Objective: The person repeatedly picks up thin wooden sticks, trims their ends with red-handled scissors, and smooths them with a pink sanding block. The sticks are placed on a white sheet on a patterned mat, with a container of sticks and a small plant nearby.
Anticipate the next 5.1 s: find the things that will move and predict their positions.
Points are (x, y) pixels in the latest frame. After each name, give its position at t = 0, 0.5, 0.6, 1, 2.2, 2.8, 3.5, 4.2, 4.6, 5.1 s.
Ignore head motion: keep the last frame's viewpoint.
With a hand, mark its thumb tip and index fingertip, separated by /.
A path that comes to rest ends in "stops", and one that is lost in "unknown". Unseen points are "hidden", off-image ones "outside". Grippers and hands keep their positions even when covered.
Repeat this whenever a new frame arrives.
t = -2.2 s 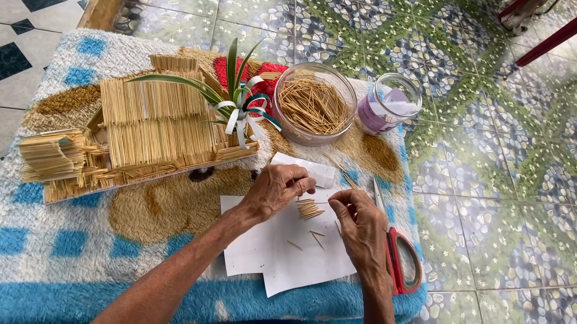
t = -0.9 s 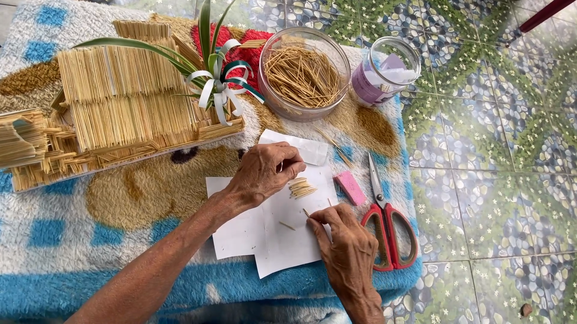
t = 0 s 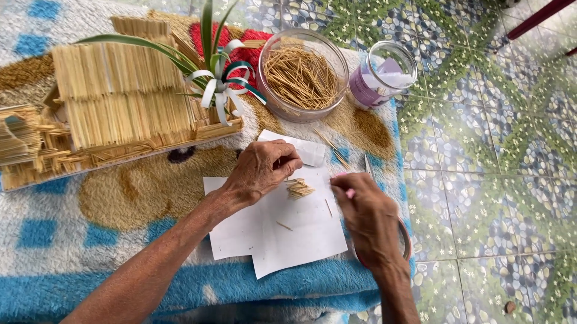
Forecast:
left hand: (301, 158)/(295, 167) (301, 165)/(295, 171) (300, 163)/(294, 170) (301, 159)/(296, 164) (294, 138)/(290, 147) (282, 139)/(287, 143) (306, 151)/(302, 151) (306, 152)/(301, 155) (297, 141)/(289, 154) (306, 162)/(302, 163)
right hand: (334, 189)/(334, 188) (333, 211)/(338, 214) (333, 209)/(337, 211) (304, 210)/(306, 213) (298, 162)/(295, 164) (298, 162)/(300, 164) (310, 161)/(314, 159) (327, 181)/(327, 181) (321, 189)/(319, 188) (367, 161)/(368, 160)

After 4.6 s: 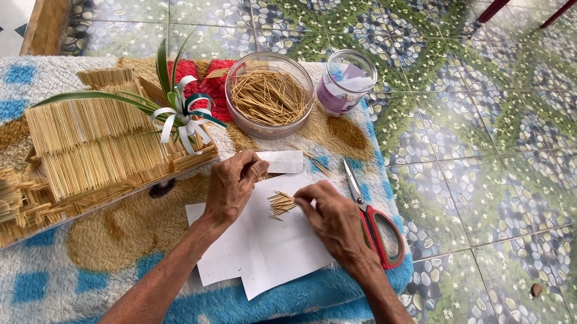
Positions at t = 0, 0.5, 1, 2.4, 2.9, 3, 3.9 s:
small bunch of thin wooden sticks: (316, 162) (316, 162) (315, 162) (275, 168) (275, 166) (271, 166) (278, 168)
left hand: (267, 158)/(263, 172) (281, 177)/(278, 178) (279, 176)/(280, 174) (277, 169)/(274, 165) (276, 173)/(274, 173) (274, 173)/(270, 174) (276, 172)/(279, 167)
right hand: (299, 200)/(297, 200) (341, 166)/(342, 165) (323, 174)/(329, 171) (272, 175)/(276, 176) (276, 169)/(267, 154) (273, 171)/(264, 160) (278, 175)/(278, 184)

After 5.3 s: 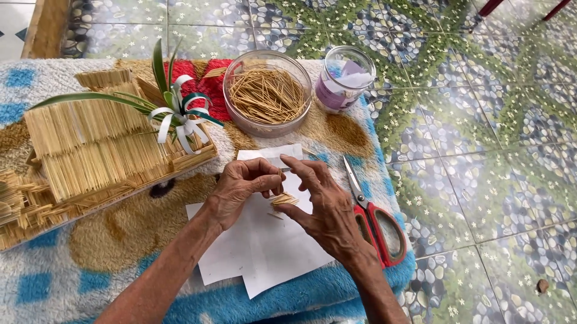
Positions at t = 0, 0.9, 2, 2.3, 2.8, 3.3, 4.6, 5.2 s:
red-handled scissors: (365, 209) (365, 209) (315, 212) (314, 215) (316, 226) (318, 230) (351, 200) (351, 200)
pink sanding block: (322, 191) (322, 191) (322, 191) (322, 191) (322, 191) (322, 191) (328, 194) (284, 165)
small bunch of thin wooden sticks: (281, 179) (280, 178) (282, 186) (283, 188) (283, 192) (284, 195) (286, 182) (277, 176)
left hand: (281, 179)/(280, 180) (281, 182)/(281, 178) (286, 192)/(291, 188) (286, 195)/(291, 191) (286, 203)/(290, 196) (290, 210)/(295, 202) (285, 191)/(285, 184) (278, 182)/(280, 174)
right hand: (274, 206)/(284, 157) (363, 226)/(377, 214) (302, 251)/(329, 202) (297, 251)/(327, 205) (304, 246)/(327, 222) (304, 254)/(330, 224) (328, 203)/(339, 191) (294, 181)/(293, 160)

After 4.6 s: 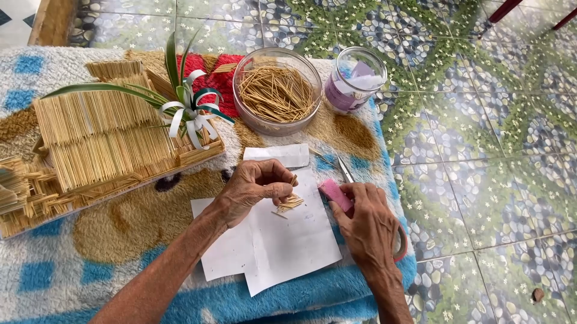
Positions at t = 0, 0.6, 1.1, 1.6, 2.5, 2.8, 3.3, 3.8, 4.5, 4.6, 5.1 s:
pink sanding block: (335, 195) (295, 165) (292, 145) (285, 144) (292, 144) (292, 144) (285, 149) (307, 143) (295, 146) (289, 150) (278, 157)
small bunch of thin wooden sticks: (294, 181) (285, 175) (279, 159) (282, 163) (275, 164) (279, 164) (277, 164) (281, 164) (278, 164) (278, 164) (270, 167)
left hand: (292, 190)/(292, 183) (286, 180)/(288, 173) (279, 164)/(279, 160) (280, 163)/(279, 159) (279, 165)/(276, 161) (277, 164)/(277, 160) (275, 166)/(273, 160) (276, 167)/(278, 161) (276, 163)/(273, 159) stops
right hand: (334, 204)/(345, 192) (302, 180)/(302, 159) (294, 162)/(302, 140) (297, 156)/(298, 138) (293, 156)/(301, 138) (293, 156)/(303, 137) (286, 162)/(293, 143) (303, 156)/(316, 140) (295, 157)/(301, 143) (287, 163)/(294, 143) (281, 168)/(285, 150)

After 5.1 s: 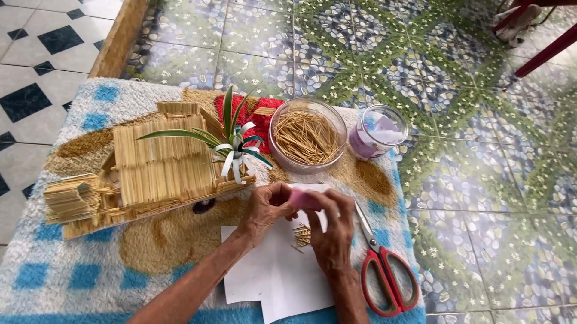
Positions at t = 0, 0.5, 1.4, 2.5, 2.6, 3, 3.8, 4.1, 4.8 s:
pink sanding block: (305, 200) (327, 194) (326, 190) (299, 194) (320, 187) (300, 195) (306, 191) (311, 191) (333, 189)
small bunch of thin wooden sticks: (296, 206) (304, 201) (301, 198) (299, 205) (305, 204) (300, 206) (305, 205) (303, 204) (309, 205)
right hand: (305, 208)/(311, 193) (326, 201)/(333, 189) (306, 205)/(307, 206) (309, 205)/(306, 190) (324, 197)/(321, 185) (302, 208)/(305, 196) (315, 202)/(309, 195) (319, 205)/(316, 194) (316, 204)/(317, 196)

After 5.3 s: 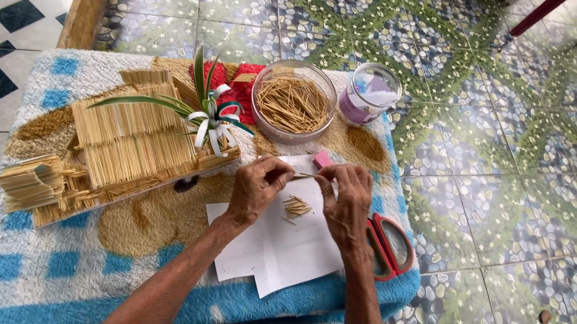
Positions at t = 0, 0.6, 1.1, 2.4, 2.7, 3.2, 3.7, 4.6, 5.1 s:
small bunch of thin wooden sticks: (302, 176) hidden hidden (294, 172) (291, 170) (290, 168) (291, 178) (301, 176) (299, 176)
right hand: (317, 175)/(319, 178) (314, 205)/(311, 204) (342, 196)/(343, 199) (299, 172)/(301, 173) (294, 175)/(296, 176) (294, 174)/(297, 175) (302, 180)/(300, 179) (308, 171)/(310, 171) (303, 171)/(305, 165)

